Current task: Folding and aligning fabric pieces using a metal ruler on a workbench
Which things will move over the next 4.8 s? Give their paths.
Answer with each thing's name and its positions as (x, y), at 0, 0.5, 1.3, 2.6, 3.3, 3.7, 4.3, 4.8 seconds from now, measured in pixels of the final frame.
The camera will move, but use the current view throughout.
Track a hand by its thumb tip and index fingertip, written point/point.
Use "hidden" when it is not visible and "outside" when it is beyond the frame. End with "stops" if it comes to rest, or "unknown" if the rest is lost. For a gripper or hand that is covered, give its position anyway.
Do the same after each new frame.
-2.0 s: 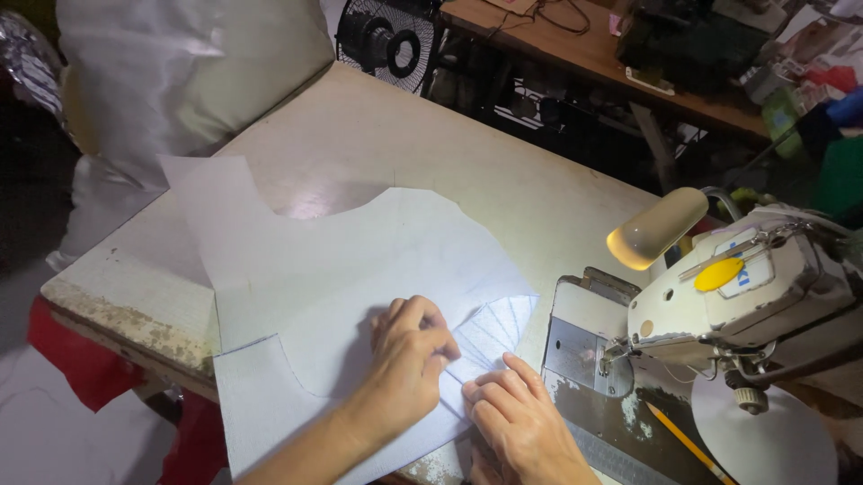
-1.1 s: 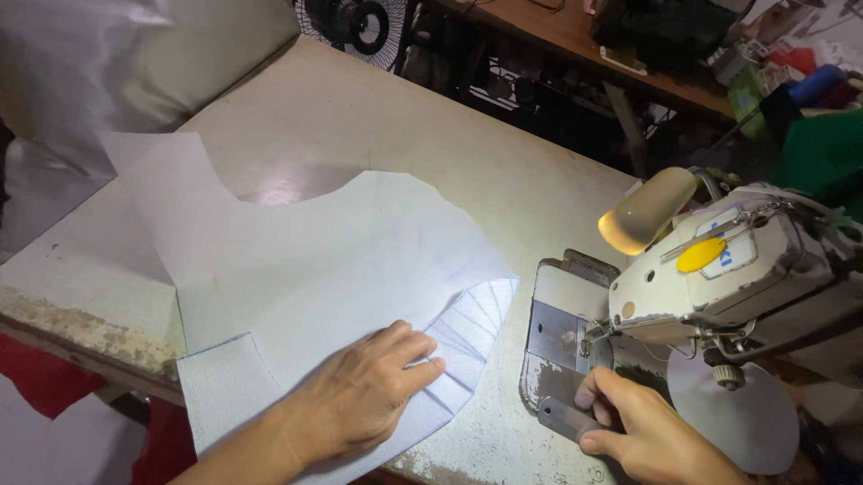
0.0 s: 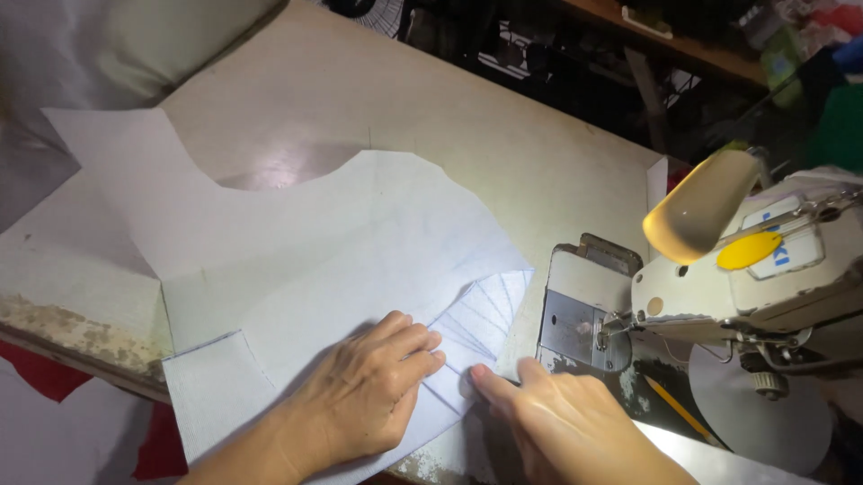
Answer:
white fabric piece with blue lines: (313, 276) (304, 276) (308, 275) (314, 280) (351, 269) (353, 259) stops
metal ruler: (667, 447) (695, 471) (647, 444) (634, 472) (719, 484) hidden hidden hidden
left hand: (407, 372)/(438, 363) (402, 378)/(435, 364) (413, 357)/(438, 345) (403, 351)/(427, 351) (428, 380)/(432, 362) (402, 380)/(397, 364) (392, 381)/(396, 374) (341, 409)/(409, 406)
right hand: (524, 447)/(477, 370) (504, 418)/(479, 379) (481, 388)/(459, 357) (470, 395)/(462, 365) (541, 361)/(542, 292) (486, 367)/(472, 320) (475, 355)/(500, 350) (471, 355)/(497, 346)

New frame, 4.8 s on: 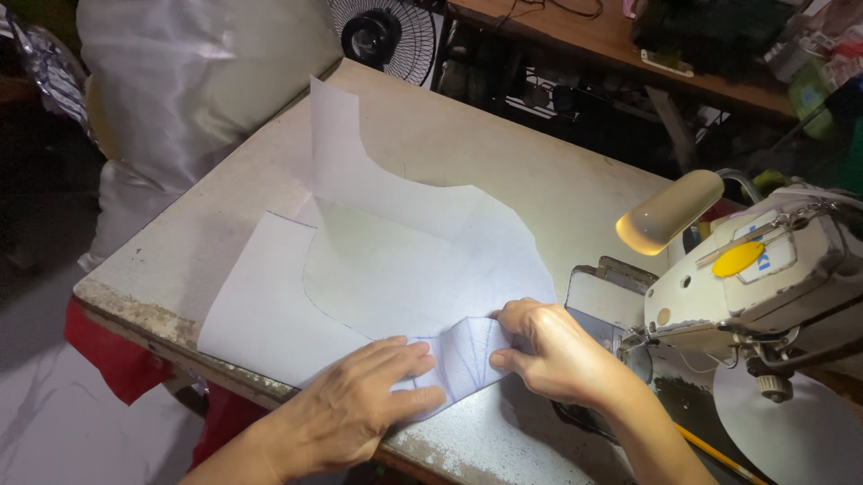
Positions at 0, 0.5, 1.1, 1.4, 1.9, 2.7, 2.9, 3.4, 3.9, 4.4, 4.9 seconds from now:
white fabric piece with blue lines: (391, 269) (388, 280) (384, 275) (377, 273) (359, 274) (360, 275) (358, 275) (360, 276) (361, 276) (357, 275) (351, 282)
left hand: (379, 398)/(438, 395) (387, 412)/(440, 400) (394, 420)/(437, 401) (408, 406)/(438, 396) (408, 390)/(423, 395) (425, 398)/(432, 392) (419, 393)/(426, 390) (425, 379)/(435, 381) (433, 377)/(439, 377) (429, 384)/(442, 373) (424, 388)/(426, 382)
right hand: (496, 362)/(519, 353) (496, 362)/(508, 351) (492, 359)/(510, 350) (471, 345)/(497, 348) (447, 345)/(466, 350) (440, 351)/(475, 337) (438, 352)/(474, 335) (437, 355)/(452, 349) (434, 355)/(447, 344) (425, 353)/(449, 338) (451, 406)/(441, 388)

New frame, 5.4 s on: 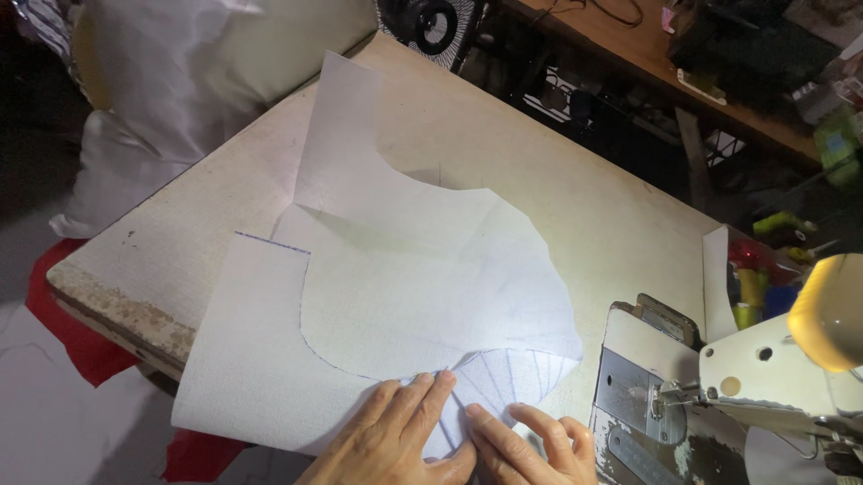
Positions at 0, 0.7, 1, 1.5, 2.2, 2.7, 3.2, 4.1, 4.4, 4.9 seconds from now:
left hand: (453, 431)/(470, 431) (465, 437)/(447, 395) (455, 434)/(455, 432) (432, 446)/(455, 403) (439, 422)/(455, 400) (441, 451)/(461, 402) (444, 452)/(462, 403) (447, 458)/(467, 406) stops
right hand: (491, 435)/(473, 428) (485, 431)/(472, 428) (481, 431)/(480, 437) (473, 448)/(474, 439) (506, 431)/(473, 427) outside/(482, 436) (507, 447)/(477, 423) (478, 395)/(493, 359) (486, 391)/(497, 377) (529, 408)/(544, 330)

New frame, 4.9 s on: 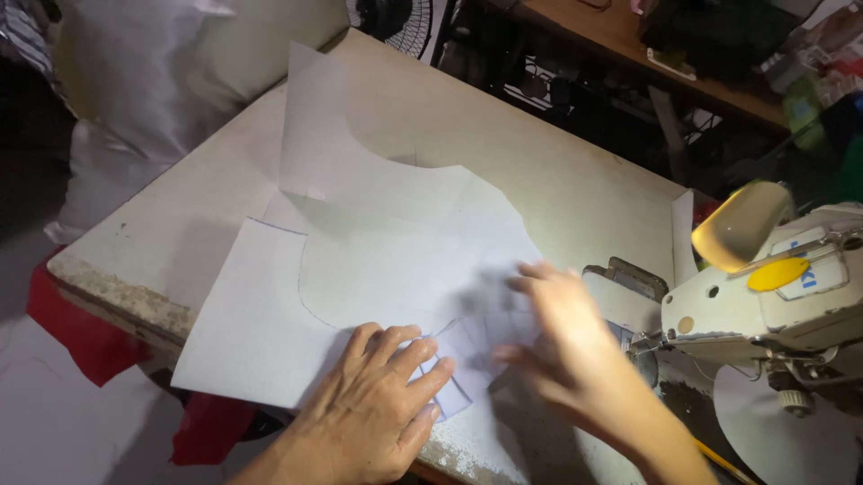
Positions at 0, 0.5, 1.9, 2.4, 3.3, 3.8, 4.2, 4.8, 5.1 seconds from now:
metal ruler: (608, 406) (601, 411) outside outside outside outside outside outside outside
left hand: (433, 414)/(446, 366) (429, 411)/(438, 373) (419, 383)/(422, 387) (419, 383)/(426, 380) (412, 355)/(424, 358) (417, 361)/(423, 357) (418, 363)/(426, 336) (411, 366)/(429, 344) (417, 367)/(431, 350)
right hand: (506, 361)/(516, 288) (621, 429)/(632, 416) (504, 421)/(479, 391) (517, 425)/(501, 391) (462, 385)/(457, 360) (450, 383)/(450, 358) (446, 372)/(438, 338) (443, 373)/(437, 347) (497, 453)/(481, 421)

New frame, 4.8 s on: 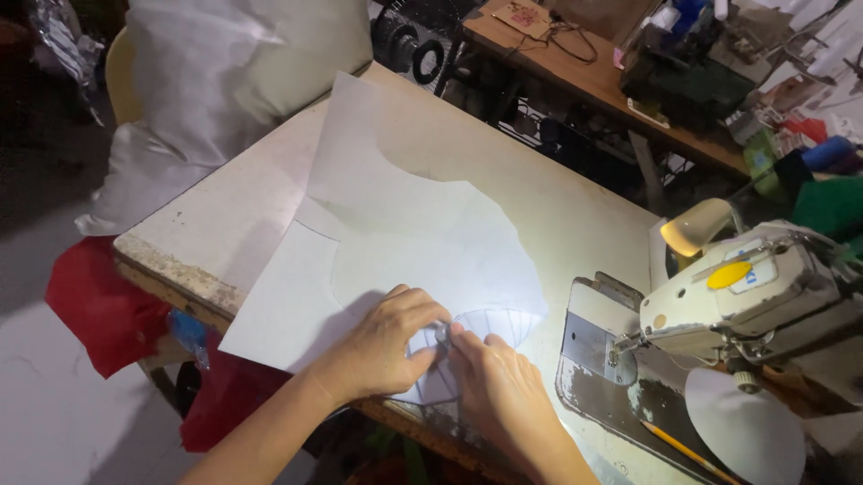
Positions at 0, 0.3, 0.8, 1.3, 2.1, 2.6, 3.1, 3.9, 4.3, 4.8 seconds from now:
white fabric piece with blue lines: (387, 256) (388, 254) (408, 264) (411, 274) (418, 276) (420, 277) (420, 274) (404, 277) (389, 275) (381, 275)
metal ruler: (583, 451) (632, 483) (659, 472) (690, 461) stops
left hand: (430, 350)/(446, 331) (433, 352)/(445, 338) (449, 368)/(457, 352) (449, 363)/(431, 346) (431, 365)/(451, 384) (444, 406)/(477, 391) (435, 409)/(472, 394) (429, 412)/(465, 394) (427, 390)/(457, 393) (444, 386)/(456, 389)
right hand: (456, 358)/(450, 338) (499, 437)/(485, 408) (567, 390)/(565, 339) (518, 371)/(533, 374) (492, 362)/(511, 356) (490, 358)/(506, 352) (484, 351)/(503, 347) (467, 342)/(487, 341) (446, 352)/(468, 346) (438, 355)/(471, 342)

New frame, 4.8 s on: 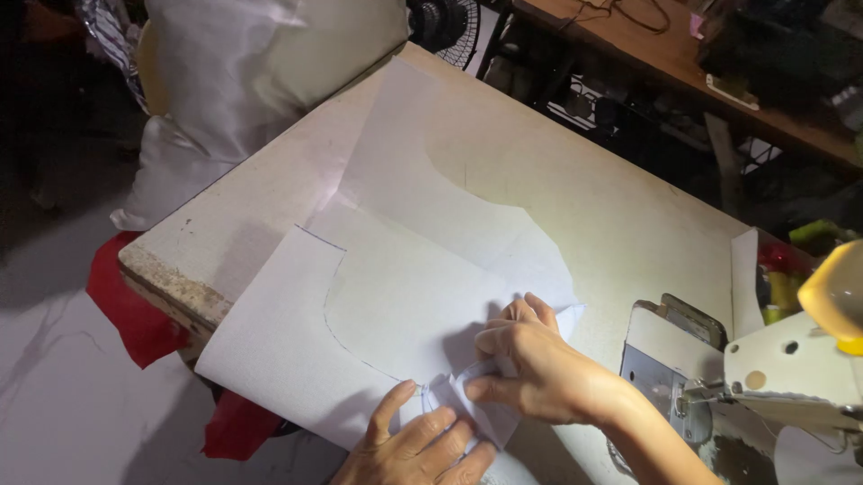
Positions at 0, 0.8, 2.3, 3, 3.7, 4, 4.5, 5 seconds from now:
white fabric piece with blue lines: (402, 299) (401, 299) (395, 300) (400, 318) (399, 323) (399, 316) stops
metal ruler: outside outside outside outside outside outside (659, 442) outside
left hand: (470, 447)/(485, 450) (480, 435)/(472, 434) (476, 426)/(466, 397) (454, 470)/(473, 441) (451, 474)/(473, 443) (456, 475)/(475, 441) (453, 473)/(470, 444) (453, 478)/(461, 454)
right hand: (467, 394)/(507, 382) (467, 395)/(493, 388) (461, 393)/(474, 360) (514, 456)/(487, 441) (535, 478)/(496, 461) (517, 483)/(486, 470) (656, 469)/(657, 415) (581, 464)/(559, 424)

